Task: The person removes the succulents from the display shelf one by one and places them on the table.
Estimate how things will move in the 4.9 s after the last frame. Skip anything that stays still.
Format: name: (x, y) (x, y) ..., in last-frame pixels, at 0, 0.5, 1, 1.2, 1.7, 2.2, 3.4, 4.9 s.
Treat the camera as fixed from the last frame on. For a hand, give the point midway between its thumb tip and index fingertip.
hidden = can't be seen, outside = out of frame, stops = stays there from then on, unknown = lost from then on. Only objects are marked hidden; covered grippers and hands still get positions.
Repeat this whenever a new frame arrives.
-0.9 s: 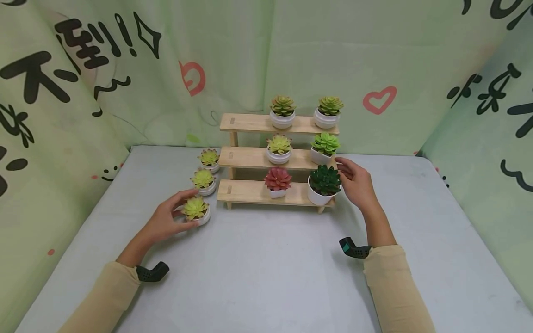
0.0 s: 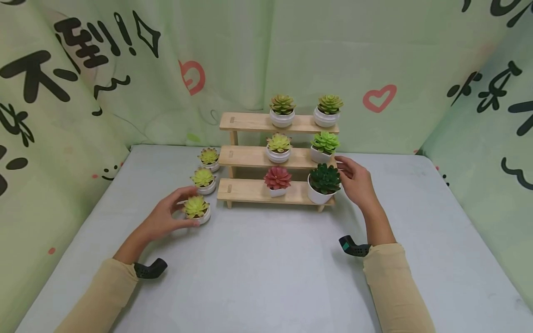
left hand: (208, 204) (207, 200) (207, 194) (206, 191) (207, 184) (208, 182) (216, 172) (226, 165)

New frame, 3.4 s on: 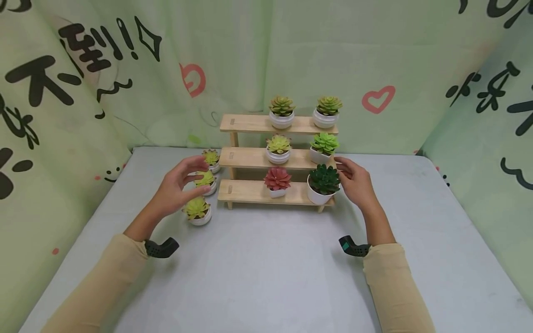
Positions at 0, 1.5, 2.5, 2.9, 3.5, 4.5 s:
left hand: (217, 173) (226, 166) (232, 159) (234, 156) (236, 151) (244, 142)

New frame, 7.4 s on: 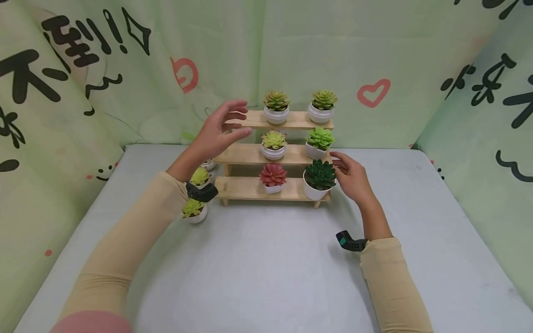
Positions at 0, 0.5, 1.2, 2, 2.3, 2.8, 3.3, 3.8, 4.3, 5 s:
left hand: (257, 118) (262, 112) (267, 109) (273, 104) (275, 103) (278, 103) (282, 103) stops

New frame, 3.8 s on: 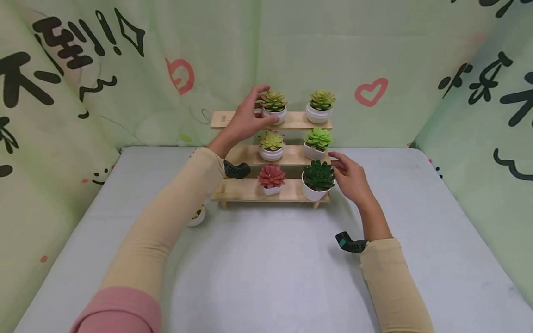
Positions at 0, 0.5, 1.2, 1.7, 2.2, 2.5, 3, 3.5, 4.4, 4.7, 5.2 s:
olive-green succulent in ribbed white pot: (274, 108) (274, 107) (275, 108) (273, 107) (271, 108) (269, 108) (265, 111) (259, 113) (243, 120) (239, 122) (231, 124)
left hand: (282, 104) (282, 105) (282, 105) (281, 104) (279, 104) (276, 105) (272, 108) (268, 111) (253, 116) (249, 118) (240, 121)

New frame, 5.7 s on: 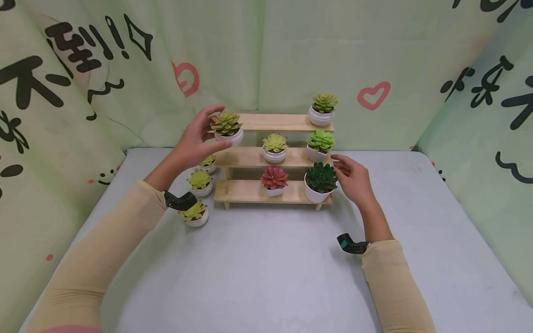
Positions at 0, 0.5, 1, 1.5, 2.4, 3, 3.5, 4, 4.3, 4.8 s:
olive-green succulent in ribbed white pot: (227, 130) (220, 132) (214, 133) (206, 135) (197, 145) (192, 149) (186, 153) (183, 157) (179, 159) (179, 161)
left hand: (237, 126) (230, 128) (223, 130) (216, 132) (207, 140) (201, 146) (196, 150) (193, 152) (190, 154) (190, 157)

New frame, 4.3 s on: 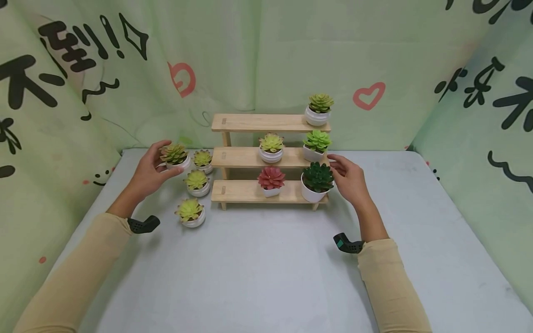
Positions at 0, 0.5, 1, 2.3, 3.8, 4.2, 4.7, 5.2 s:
olive-green succulent in ribbed white pot: (176, 159) (175, 161) (173, 162) (175, 169) stops
left hand: (187, 154) (186, 157) (185, 158) (187, 165) stops

